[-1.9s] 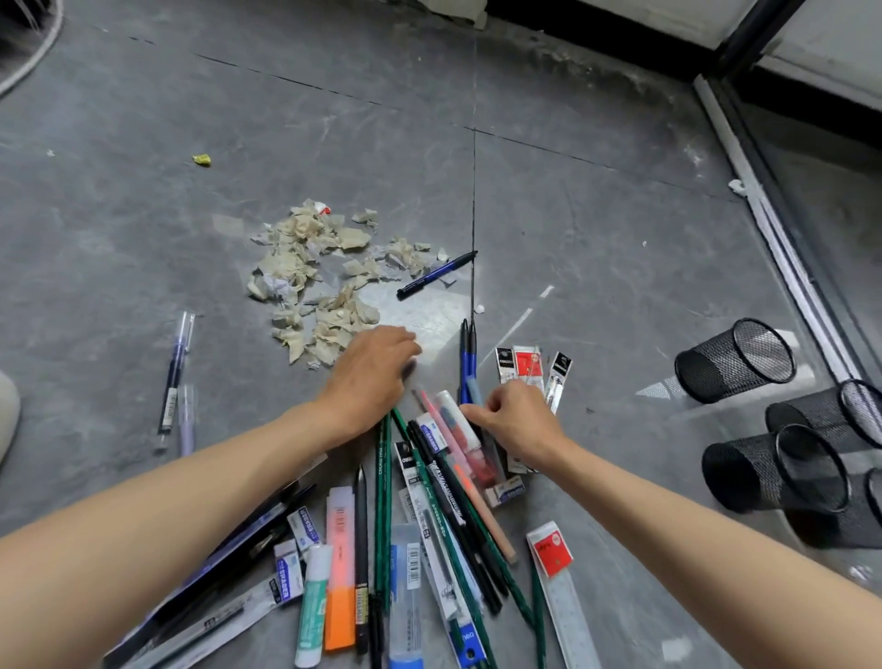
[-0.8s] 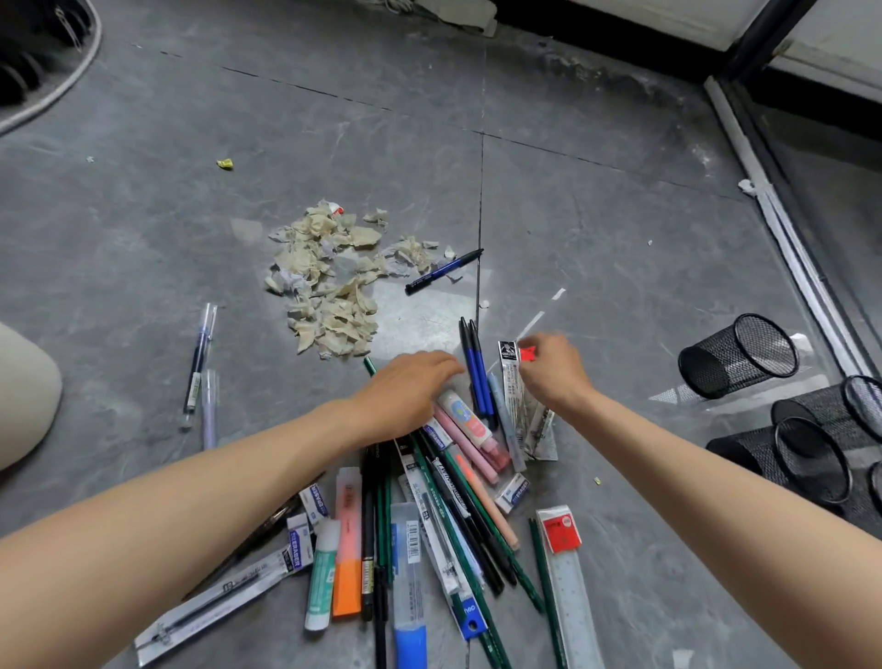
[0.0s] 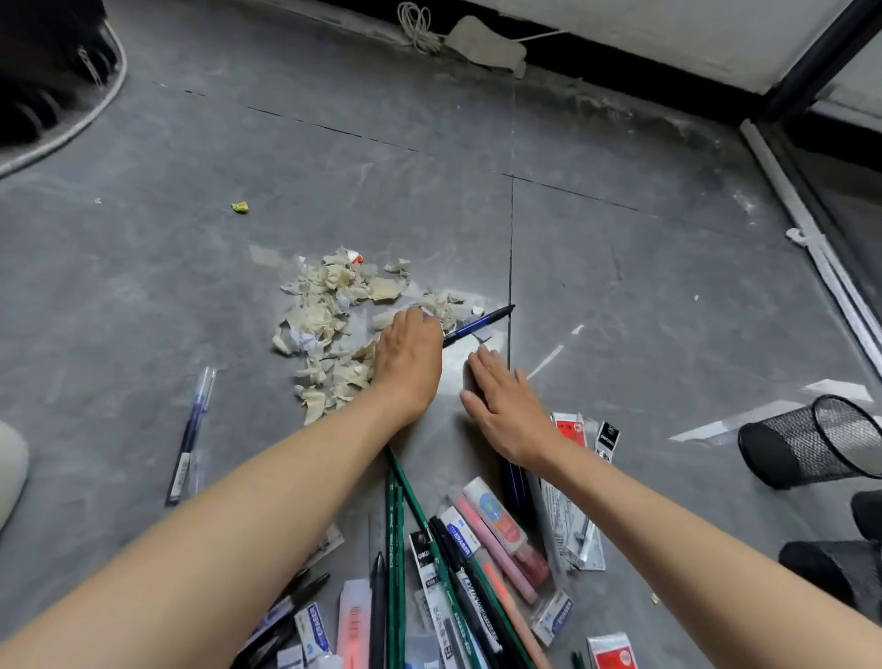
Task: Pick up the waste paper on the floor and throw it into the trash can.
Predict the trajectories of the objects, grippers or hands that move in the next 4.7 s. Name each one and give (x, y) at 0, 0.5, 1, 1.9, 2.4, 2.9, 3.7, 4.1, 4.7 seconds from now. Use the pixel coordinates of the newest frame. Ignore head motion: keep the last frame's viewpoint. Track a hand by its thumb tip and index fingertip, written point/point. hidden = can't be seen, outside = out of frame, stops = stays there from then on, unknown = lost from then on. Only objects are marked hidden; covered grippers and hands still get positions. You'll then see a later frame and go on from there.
pile of torn paper scraps: (345, 320) (345, 320) (345, 320) (345, 320) (358, 332) (361, 336) (372, 354) (364, 365) (360, 367)
blue and black ballpoint pen: (471, 327) (410, 363) (329, 476) (307, 513) stops
small yellow scrap: (240, 207) (240, 207) (240, 207) (240, 207) (240, 207) (257, 209) (345, 274) (395, 311) (392, 320)
left hand: (427, 333)/(429, 322) (367, 389)/(362, 399) (265, 487)/(259, 492) (351, 419)/(364, 390) (260, 281)/(272, 258) (259, 214)/(253, 200) (424, 248)/(432, 246) (349, 243)/(354, 274) (308, 416)/(334, 291)
right hand: (462, 390)/(470, 348) (475, 365)/(476, 307) (407, 372)/(419, 358) (392, 428)/(410, 429) (409, 331)/(425, 307) (403, 288)/(439, 257) (418, 282)/(450, 258) (406, 285)/(417, 270) (370, 436)/(403, 307)

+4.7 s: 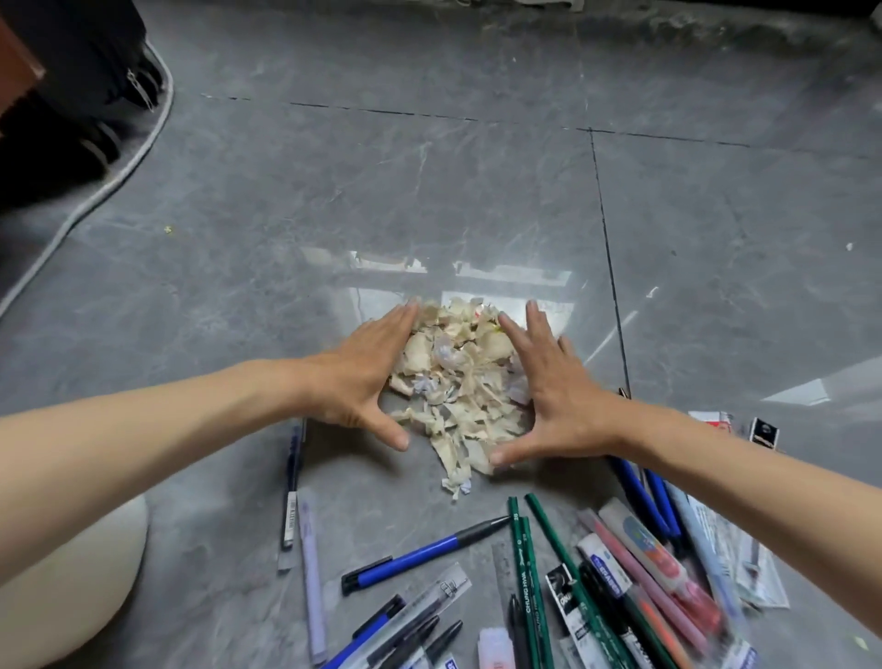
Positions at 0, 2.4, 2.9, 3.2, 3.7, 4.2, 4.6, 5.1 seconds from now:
pile of torn paper scraps: (460, 382) outside outside outside (13, 522) outside stops
small bunch of paper bits: hidden hidden hidden hidden hidden (453, 403) (453, 403) (458, 359)
left hand: (417, 447)/(418, 298) outside outside outside outside (242, 462)/(279, 419) (447, 456)/(458, 428) (439, 362)/(438, 309)
right hand: (483, 461)/(499, 308) outside unknown

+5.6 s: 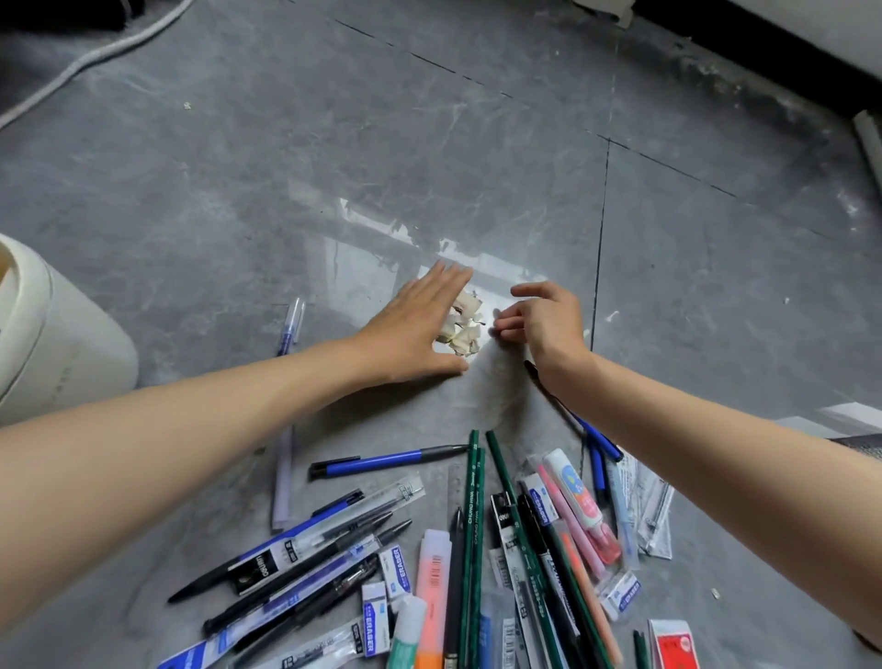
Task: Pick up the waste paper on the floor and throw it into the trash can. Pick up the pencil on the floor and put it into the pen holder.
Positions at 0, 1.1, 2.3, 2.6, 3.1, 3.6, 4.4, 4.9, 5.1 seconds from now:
small bunch of paper bits: (463, 324) (446, 296) outside outside hidden hidden hidden hidden hidden
black mesh pen holder: hidden hidden hidden hidden hidden hidden outside outside (753, 476)
left hand: (469, 358)/(467, 266) (446, 296)/(460, 289) (23, 224)/outside outside outside (534, 360)/(558, 352) (710, 498)/(719, 505) (684, 543)/(687, 520) (642, 521)/(685, 446)
right hand: (532, 325)/(513, 295) (493, 333)/(489, 320) outside outside outside (599, 442)/(581, 440) outside (853, 610)/(814, 530) (734, 556)/(693, 479)

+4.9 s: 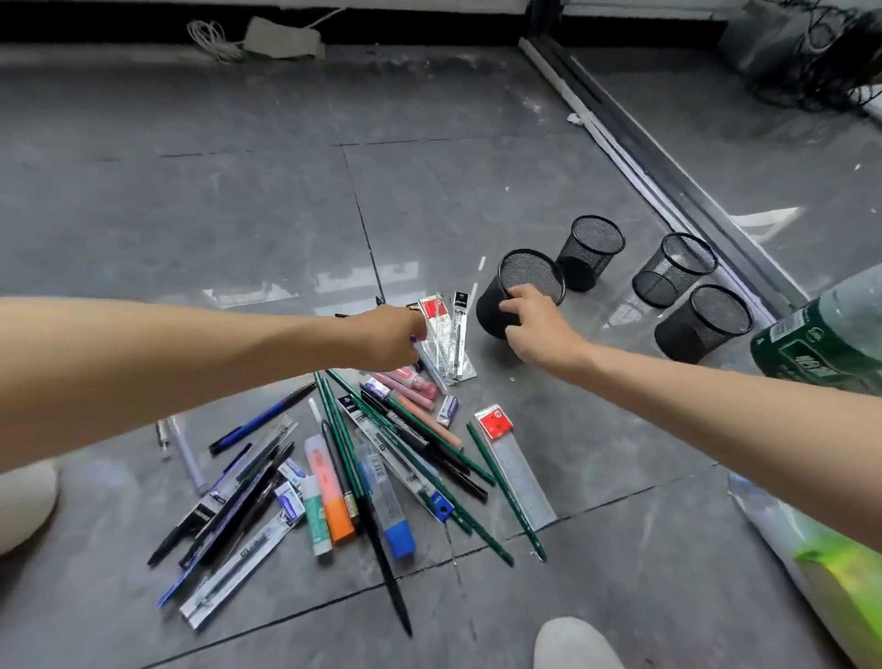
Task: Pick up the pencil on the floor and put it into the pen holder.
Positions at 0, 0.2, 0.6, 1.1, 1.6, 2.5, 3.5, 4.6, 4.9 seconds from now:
black mesh pen holder: (521, 291) (420, 293) (243, 313) (220, 336) (225, 330) stops
bunch of green pencils: (400, 455) (400, 455) (400, 455) (400, 455) (400, 455) (407, 444) (396, 446) (487, 449) (454, 439)
left hand: (410, 347)/(423, 338) (342, 339)/(364, 297) (208, 359)/(237, 329) (200, 366)/(227, 349) (296, 428)/(322, 419) (327, 402)/(350, 403) (334, 445)/(339, 454) (371, 444)/(375, 459) (398, 425)/(408, 441)
right hand: (519, 331)/(502, 307) (426, 336)/(406, 314) (257, 358)/(233, 357) (339, 379)/(322, 365) (385, 430)/(389, 422) (422, 424)/(422, 427) (396, 443)/(405, 454) (456, 437)/(446, 446) (414, 409)/(410, 431)

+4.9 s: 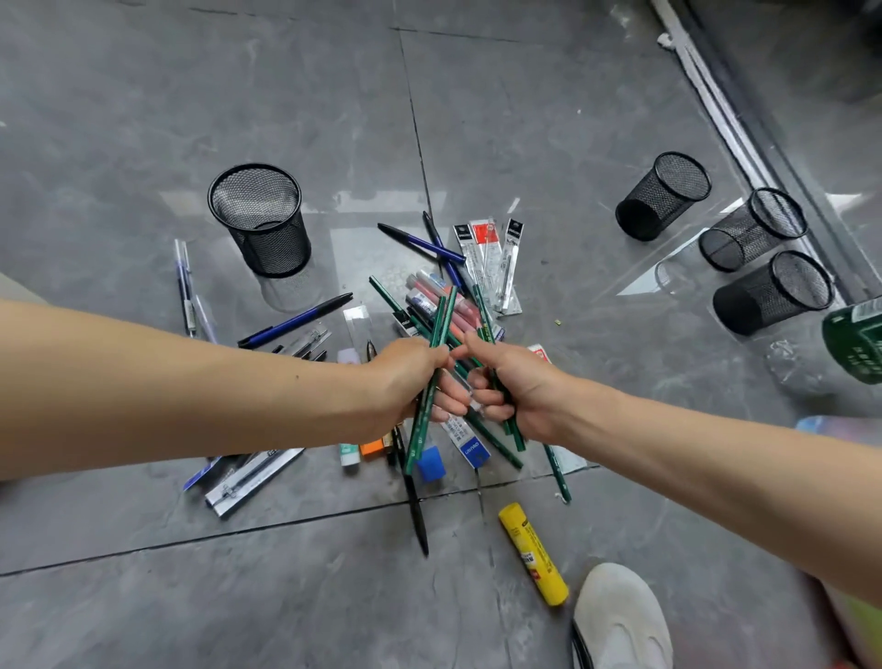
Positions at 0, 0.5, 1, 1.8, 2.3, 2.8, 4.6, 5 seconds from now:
bunch of green pencils: (493, 372) (528, 372) (588, 400) (568, 407) (549, 383) (528, 388) (528, 387) (528, 377)
left hand: (446, 348)/(457, 365) (488, 365)/(480, 395) (473, 418)/(476, 421) (472, 341)/(472, 337) (496, 364)/(491, 374) (498, 374)/(497, 366) unknown
right hand: (463, 333)/(456, 356) (514, 343)/(510, 354) (551, 357)/(556, 379) (530, 405)/(547, 409) (494, 374)/(504, 381) (489, 341)/(475, 373) (486, 406)/(508, 400) (501, 388)/(507, 383)

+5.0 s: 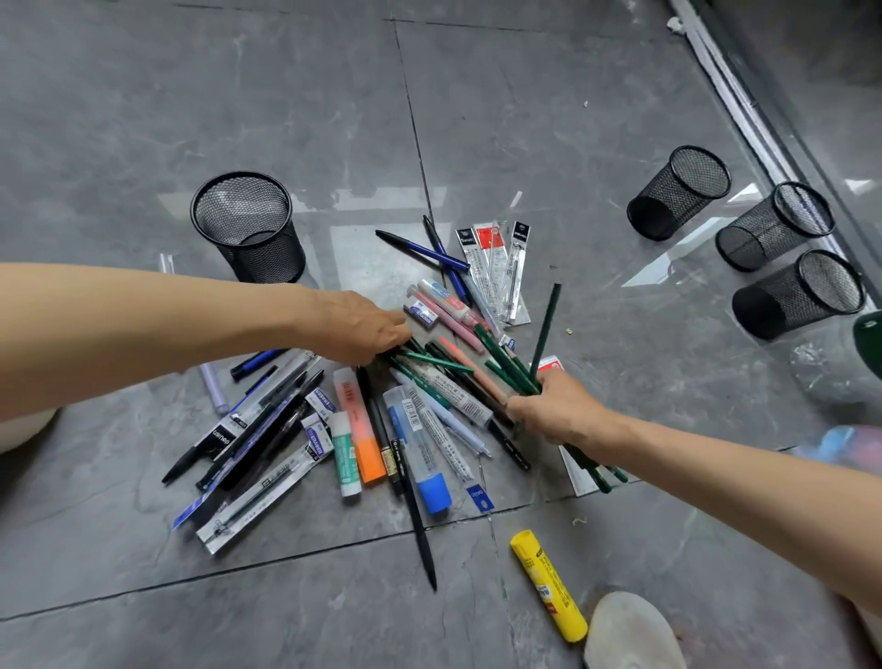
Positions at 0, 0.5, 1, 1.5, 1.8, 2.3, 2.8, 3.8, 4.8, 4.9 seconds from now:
black mesh pen holder: (248, 228) (248, 228) (248, 228) (248, 228) (248, 228) (248, 228) (248, 228) (248, 228) (291, 251) (296, 259)
bunch of green pencils: (542, 400) (546, 386) (490, 368) (402, 346) (408, 307) (384, 230) (368, 254) (339, 237) (294, 200) (287, 213)
white refill packet with black top: (444, 386) (412, 367) (414, 388) (422, 409) stops
left hand: (369, 337)/(386, 337) (347, 312)/(391, 289) (351, 367)/(361, 348) (378, 386)/(374, 382) (359, 336)/(382, 315) (392, 236)/(404, 224) (379, 266)/(392, 246) (357, 250)/(349, 220) (233, 263)/(260, 231) (239, 276)/(271, 233)
right hand: (511, 407)/(518, 403) (492, 360)/(524, 400) (427, 335)/(438, 350) (367, 334)/(382, 340) (369, 275)/(372, 304) (357, 241)/(341, 252) (326, 271)/(322, 249) (326, 263)/(303, 252) (271, 226)/(277, 219) (270, 227)/(270, 230)

